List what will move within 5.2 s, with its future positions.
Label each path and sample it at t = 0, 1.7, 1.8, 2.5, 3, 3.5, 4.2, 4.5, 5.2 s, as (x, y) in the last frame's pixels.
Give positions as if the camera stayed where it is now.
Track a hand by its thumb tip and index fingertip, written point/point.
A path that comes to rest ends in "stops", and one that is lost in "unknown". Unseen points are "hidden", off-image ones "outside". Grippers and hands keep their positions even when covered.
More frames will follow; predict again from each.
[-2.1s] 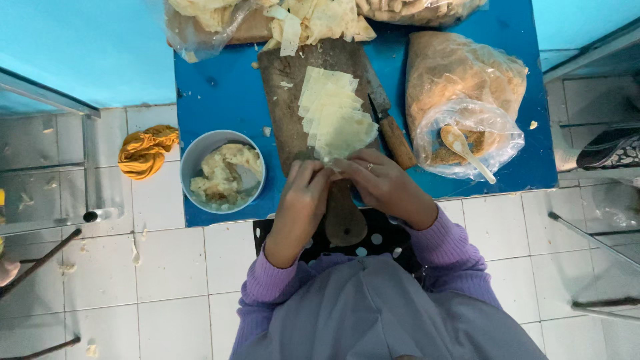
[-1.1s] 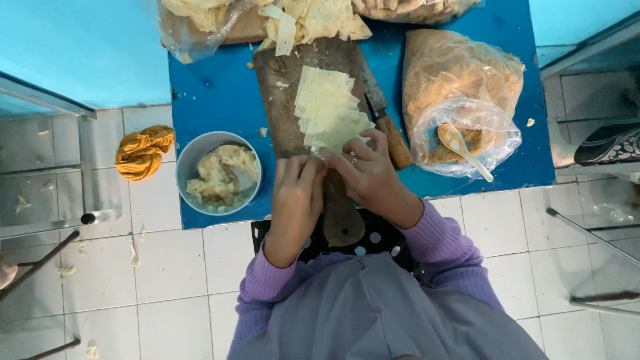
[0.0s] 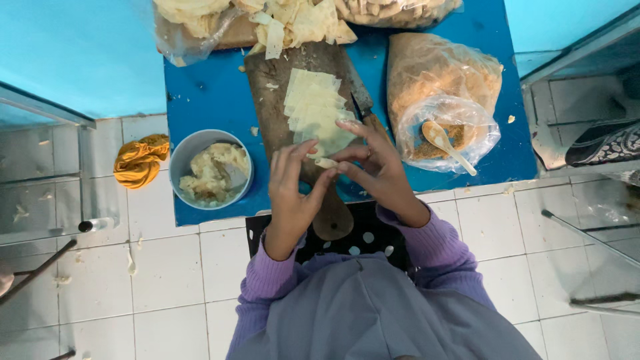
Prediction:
small cream plastic spoon: (445, 145) (445, 145) (445, 145) outside outside (564, 196) (561, 192) (585, 184) (638, 162)
thin pale pastry wrapper: (331, 134) (331, 134) (331, 134) (529, 202) (530, 192) (418, 186) (387, 191) (380, 189) (385, 168)
left hand: (334, 169)/(317, 141) outside outside (503, 222)/(495, 208) (503, 208)/(500, 184) (403, 212)/(389, 209) (362, 212)/(357, 203) (367, 204)/(364, 199) (384, 192)/(383, 181)

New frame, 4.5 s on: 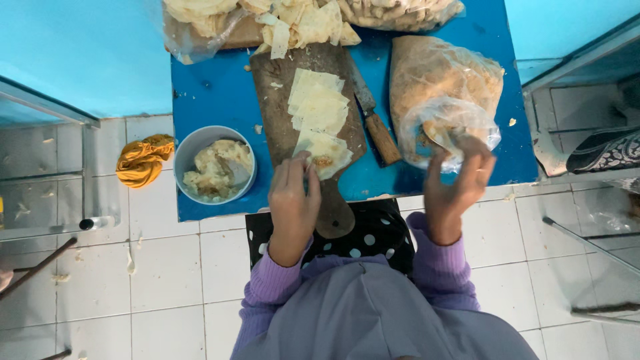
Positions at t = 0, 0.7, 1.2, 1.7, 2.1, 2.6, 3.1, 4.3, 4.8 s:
small cream plastic spoon: (447, 143) (460, 120) stops
thin pale pastry wrapper: (323, 155) (325, 138) (330, 127) (332, 131) (331, 136) (327, 138) (325, 134) (320, 141) (316, 136)
left hand: (313, 167)/(310, 162) (323, 155)/(321, 146) (328, 149)/(329, 138) (331, 155)/(331, 143) (331, 160)/(331, 148) (327, 161)/(330, 150) (321, 149)/(322, 143) (314, 151)/(316, 144) (309, 138)/(308, 134)
right hand: (436, 152)/(447, 140) (352, 146)/(371, 115) (356, 134)/(382, 97) (348, 146)/(369, 116) (348, 166)/(353, 136) (342, 162)/(341, 133) (339, 147)/(332, 109) (329, 151)/(317, 125) (331, 145)/(308, 117)

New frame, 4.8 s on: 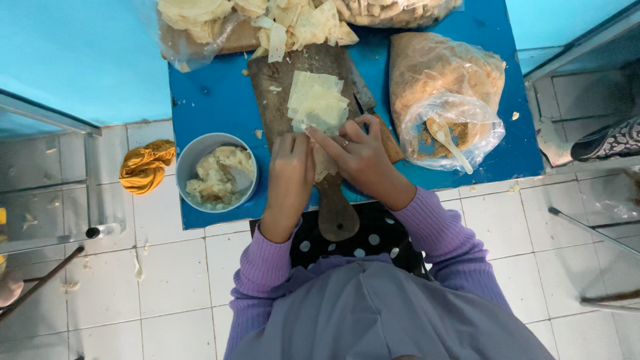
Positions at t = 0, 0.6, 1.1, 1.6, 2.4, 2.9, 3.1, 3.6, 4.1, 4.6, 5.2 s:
small cream plastic spoon: (447, 142) (447, 142) (447, 142) (447, 142) (447, 142) (447, 142) (447, 142) (447, 142) (447, 142) (427, 131) (453, 124)
thin pale pastry wrapper: (318, 143) (329, 117) (331, 141) (320, 158) (305, 170) (304, 176) (305, 180) (334, 146) hidden hidden hidden
thin pale pastry wrapper: (325, 158) (325, 158) (325, 158) (325, 158) (325, 158) (325, 158) (325, 158) (325, 158) (325, 158) (304, 143) (299, 143)
left hand: (312, 146)/(311, 141) (317, 142)/(309, 122) (338, 149)/(332, 130) (323, 167)/(319, 153) (313, 176)/(305, 167) (313, 183)/(302, 170) (313, 183)/(302, 173) (310, 183)/(300, 152) (286, 145)/(285, 138) (288, 149)/(271, 139) (280, 146)/(266, 133)
right hand: (333, 151)/(310, 126) (341, 124)/(352, 80) (347, 153)/(357, 104) (340, 176)/(338, 144) (323, 173)/(323, 163) (321, 185)/(323, 166) (320, 184)/(320, 178) (348, 156)/(362, 120) unknown

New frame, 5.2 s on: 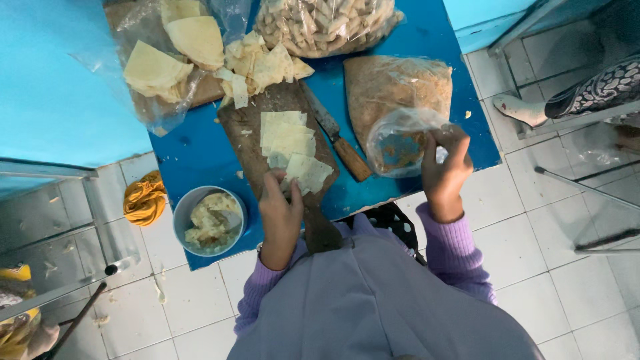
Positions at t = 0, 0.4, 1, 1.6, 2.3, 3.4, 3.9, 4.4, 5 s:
small cream plastic spoon: (432, 148) (417, 129) (425, 143) (340, 172) (422, 143) (413, 143) stops
thin pale pastry wrapper: (308, 173) (308, 175) (303, 179) (306, 180) (305, 175) (304, 171) (298, 172) stops
left hand: (294, 181)/(282, 173) (294, 184)/(281, 174) (290, 190)/(274, 175) (296, 193)/(282, 174) (301, 188)/(295, 180) (309, 191)/(307, 179) (309, 195)/(306, 182) stops
right hand: (428, 133)/(445, 131) (420, 123)/(426, 112) (440, 144)/(462, 136) (364, 167)/(384, 154) (431, 154)/(441, 145) (326, 182)/(336, 148) (327, 196)/(320, 167) (325, 192)/(317, 168) (321, 187)/(311, 169)

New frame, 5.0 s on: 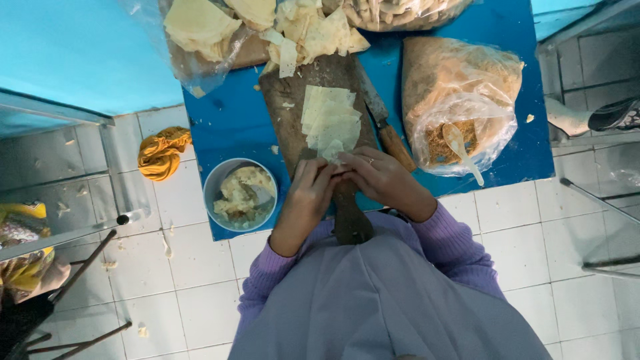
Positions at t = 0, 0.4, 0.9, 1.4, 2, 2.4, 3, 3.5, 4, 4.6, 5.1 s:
small cream plastic spoon: (461, 151) (461, 151) (461, 151) (461, 151) (461, 151) (461, 151) (461, 151) (455, 140) (470, 142) (457, 156) (343, 158)
thin pale pastry wrapper: (333, 157) (332, 152) (335, 148) (327, 143) (340, 123) (362, 152) hidden hidden hidden hidden hidden
thin pale pastry wrapper: (338, 126) (338, 126) (338, 126) (338, 126) (338, 126) (338, 126) (338, 126) (333, 127) (327, 146) (323, 157) (325, 157)
left hand: (333, 181)/(335, 166) (329, 168)/(334, 158) (331, 162)/(333, 156) (326, 154)/(328, 142) (328, 148)/(318, 124) (351, 159)/(333, 125) (325, 149)/(306, 131) (319, 145)/(310, 145) (306, 154)/(300, 140) (305, 171)/(295, 152) (311, 170)/(297, 150)
right hand: (348, 174)/(342, 155) (346, 160)/(341, 143) (348, 158)/(340, 141) (351, 153)/(335, 133) (354, 134)/(358, 105) (368, 160)/(372, 118) (475, 89)/(491, 69) (457, 153)/(470, 134) (473, 144)/(487, 134) (462, 157)/(485, 144) (358, 165)/(363, 157)

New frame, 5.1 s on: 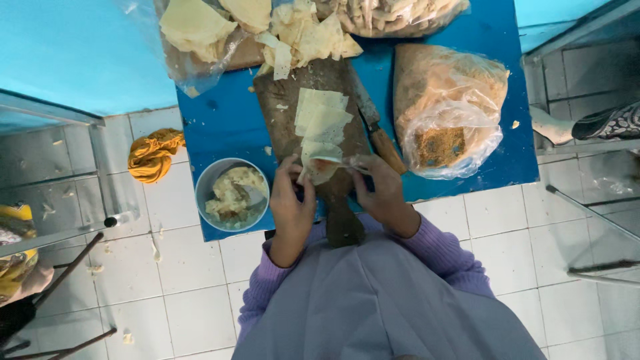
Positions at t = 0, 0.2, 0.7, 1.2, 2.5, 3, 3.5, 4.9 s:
small cream plastic spoon: (338, 164) (338, 168) (464, 166) (457, 157) stops
thin pale pastry wrapper: (321, 163) (319, 158) (316, 155) (309, 147) (314, 142) (314, 143) (311, 141) (316, 134)
left hand: (306, 176)/(293, 156) (307, 173)/(293, 155) (301, 177)/(303, 165) (313, 175)/(312, 163) (322, 175)/(322, 160) (318, 177)/(325, 160) (316, 173)/(321, 160) (313, 157)/(316, 146)
right hand: (353, 171)/(357, 163) (360, 182)/(356, 177) (425, 158)/(433, 144) (339, 156)/(341, 127) (339, 178)/(334, 153) (336, 175)/(331, 154) (334, 162)/(327, 144) (330, 154)/(322, 134)

